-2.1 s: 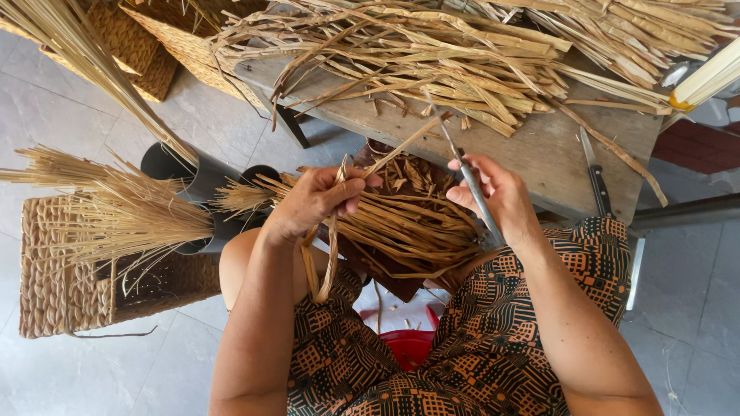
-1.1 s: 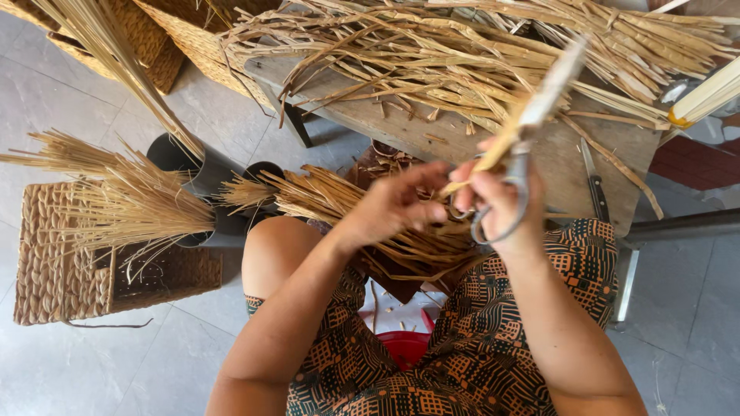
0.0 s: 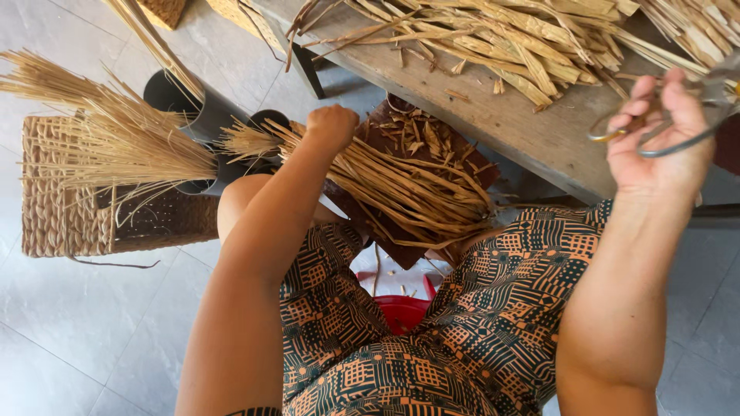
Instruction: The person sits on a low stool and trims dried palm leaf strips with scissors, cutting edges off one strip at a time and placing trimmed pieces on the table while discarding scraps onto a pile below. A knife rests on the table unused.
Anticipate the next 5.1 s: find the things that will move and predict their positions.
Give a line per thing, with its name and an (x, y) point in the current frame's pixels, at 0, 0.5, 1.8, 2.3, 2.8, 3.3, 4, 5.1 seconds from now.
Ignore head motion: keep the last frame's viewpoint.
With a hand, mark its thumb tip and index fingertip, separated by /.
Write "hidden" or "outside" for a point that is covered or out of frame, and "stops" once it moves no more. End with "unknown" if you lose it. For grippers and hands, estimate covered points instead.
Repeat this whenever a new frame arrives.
large metal scissors: (711, 90) (601, 79) (498, 106) (466, 120) (430, 135) (427, 137) (484, 112) (457, 132)
dried palm leaf strip: hidden (385, 127) (449, 150) (423, 146) (413, 134) (412, 134) (374, 123) (353, 161)
left hand: (347, 127)/(351, 124) (356, 94)/(365, 81) (447, 146)/(440, 144) (417, 113)/(420, 109) (406, 111)/(403, 112) (405, 112)/(403, 114) (193, 57)/(204, 64) (379, 121)/(384, 105)
right hand: (670, 93)/(675, 87) (558, 103)/(573, 77) (457, 134)/(487, 96) (436, 156)/(460, 109) (405, 179)/(439, 131) (410, 172)/(432, 139) (484, 144)/(499, 120) (437, 174)/(462, 128)

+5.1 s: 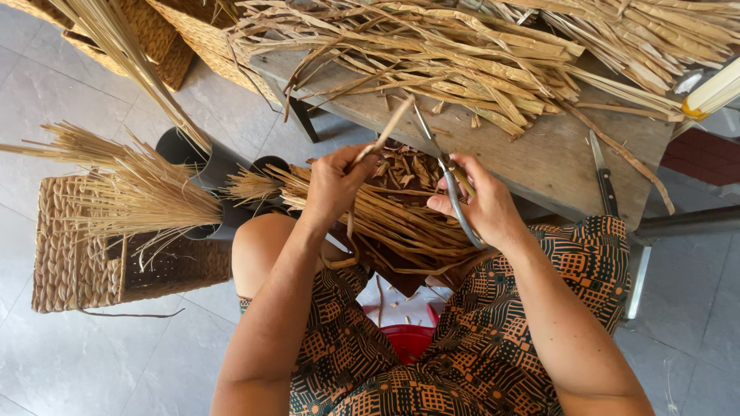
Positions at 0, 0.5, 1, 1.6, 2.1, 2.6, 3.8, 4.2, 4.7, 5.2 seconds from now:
large metal scissors: (444, 164) (434, 179) (429, 163) (728, 128) (544, 126) (405, 191) (509, 130) (527, 124) (505, 133) (503, 141)
dried palm leaf strip: (353, 196) (344, 186) (412, 186) (495, 97) hidden hidden hidden hidden hidden hidden
dried palm leaf strip: hidden hidden hidden hidden hidden hidden (434, 190) (451, 204) (446, 200) (451, 210)
left hand: (374, 159)/(377, 145) (363, 164)/(363, 153) (421, 196)/(419, 187) (293, 107)/(285, 81) (329, 99)/(303, 69) (331, 111)/(325, 95) (440, 172)/(432, 157) (449, 177)/(458, 170) (438, 165)/(444, 164) (447, 179)/(456, 173)
right hand: (431, 202)/(448, 160) (421, 199)/(429, 184) (411, 196)/(426, 162) (697, 114)/(735, 101) (506, 132)/(527, 120) (421, 200)/(409, 180) (464, 161)/(488, 132) (480, 156)/(498, 129) (466, 161)/(482, 133) (464, 165)/(486, 134)

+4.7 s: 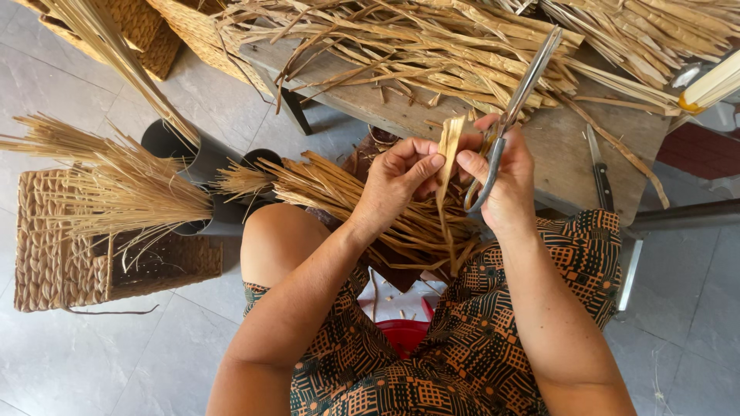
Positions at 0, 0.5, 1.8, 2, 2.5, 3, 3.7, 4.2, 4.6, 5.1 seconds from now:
large metal scissors: (504, 125) (502, 133) (427, 161) (425, 161) (411, 175) (424, 191) (426, 171) (424, 171) (437, 167) (466, 161)
dried palm leaf strip: (443, 194) (448, 205) (414, 193) (411, 192) (382, 150) (367, 254) (332, 190) (320, 185) (312, 186) (392, 194)
left hand: (435, 158)/(441, 157) (444, 172)/(453, 166) (402, 137)/(401, 145) (399, 139)/(399, 148) (339, 113)/(347, 117) (332, 121)/(344, 126) (358, 133)/(371, 127) (348, 162)/(360, 168) (340, 157)/(353, 160) (394, 158)/(396, 123)
right hand: (464, 154)/(481, 124) (462, 158)/(485, 126) (409, 196)/(436, 160) (411, 197)/(433, 162) (405, 203)/(414, 172) (436, 192)/(436, 174) (408, 217)/(418, 178) (422, 192)/(414, 187) (421, 184)/(422, 174) (427, 183)/(447, 154)

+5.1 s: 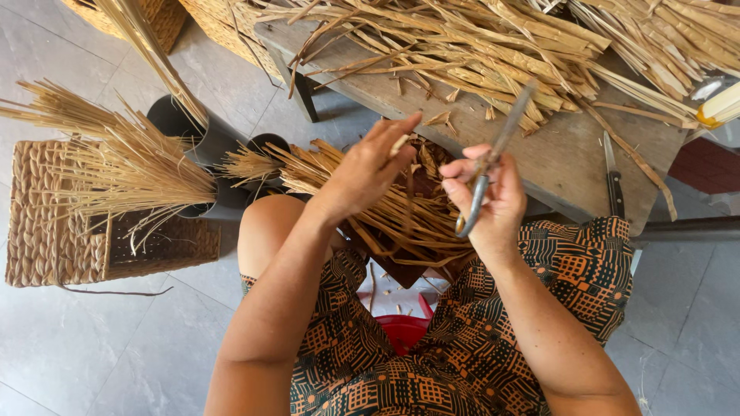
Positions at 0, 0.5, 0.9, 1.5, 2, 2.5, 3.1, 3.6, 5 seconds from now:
large metal scissors: (489, 162) (653, 119) (720, 114) (429, 165) (413, 163) (435, 159) (500, 146) (512, 153) (437, 169)
dried palm leaf strip: (409, 191) (505, 145) hidden hidden hidden hidden hidden hidden hidden
dried palm leaf strip: hidden hidden hidden hidden (367, 150) (387, 126) (434, 170) (447, 201) (421, 192)
left hand: (414, 153)/(420, 117) (408, 158)/(412, 155) (281, 21)/outside (320, 79)/(317, 63) (321, 83)/(322, 73) (354, 85)/(367, 74) (430, 141)/(446, 121) (460, 182)/(466, 172) (414, 144)/(415, 144)
right hand: (446, 182)/(470, 154) (587, 131)/(621, 116) (700, 83)/(718, 82) (417, 170)/(417, 152) (407, 182)/(416, 155) (427, 185)/(434, 156) (460, 168)/(487, 136) (467, 168)/(507, 137) (416, 197)/(432, 167)

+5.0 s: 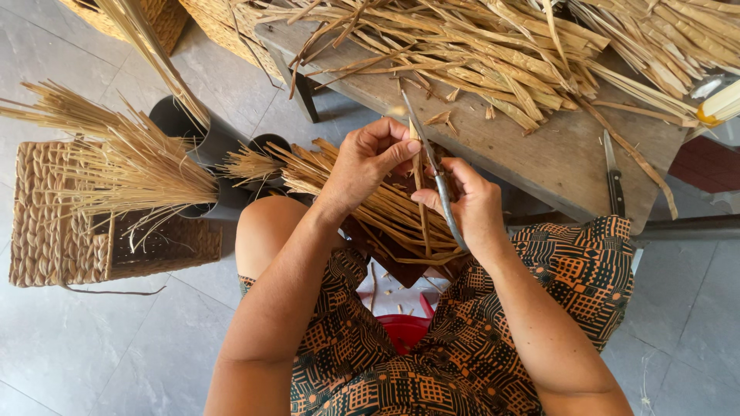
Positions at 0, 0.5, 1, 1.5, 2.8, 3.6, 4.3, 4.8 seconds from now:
large metal scissors: (436, 168) (472, 144) (392, 230) (452, 151) (727, 114) (398, 175) (413, 158) (448, 158)
dried palm leaf strip: (420, 191) (361, 140) (371, 228) (350, 192) (498, 100) hidden hidden hidden
dried palm leaf strip: hidden hidden hidden hidden hidden hidden (370, 154) (391, 126)
left hand: (413, 143)/(414, 143) (225, 81)/(236, 83) (419, 145)/(438, 141) (379, 129)/(389, 120) (339, 107)/(341, 87) (322, 78)/(319, 60) (331, 85)/(332, 73) (367, 92)/(378, 84)
right hand: (415, 196)/(431, 167) (468, 166)/(483, 141) (405, 223)/(395, 204) (434, 191)/(452, 146) (646, 123)/(699, 104) (405, 190)/(403, 173) (407, 182)/(419, 161) (432, 186)/(442, 159)

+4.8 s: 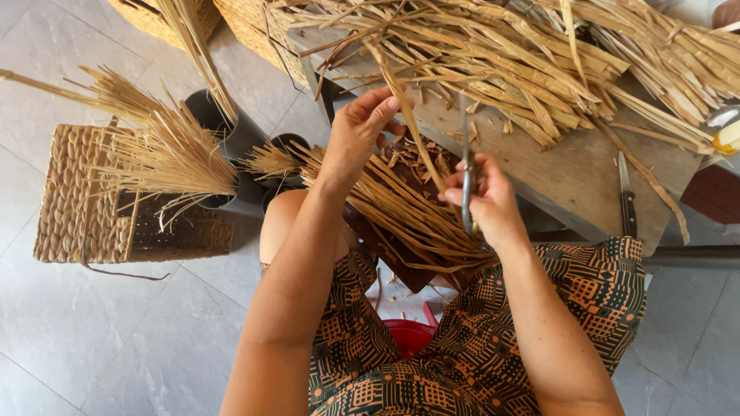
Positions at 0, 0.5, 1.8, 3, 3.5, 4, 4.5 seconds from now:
large metal scissors: (467, 168) (445, 170) (473, 162) (448, 172) (443, 208) (376, 265) (473, 174)
dried palm leaf strip: (414, 133) (411, 144) (456, 168) (406, 136) (400, 253) (386, 197) (377, 147)
left hand: (395, 98)/(405, 91) (410, 110)/(414, 98) (447, 140)/(445, 146) (363, 97)/(371, 103) (415, 145)/(425, 154) (410, 122)/(427, 116) (398, 133)/(403, 127)
right hand: (449, 193)/(461, 168) (432, 198)/(439, 171) (446, 200)/(483, 154) (440, 196)/(450, 173) (459, 208)/(463, 187) (392, 263)/(382, 245) (455, 200)/(469, 169)

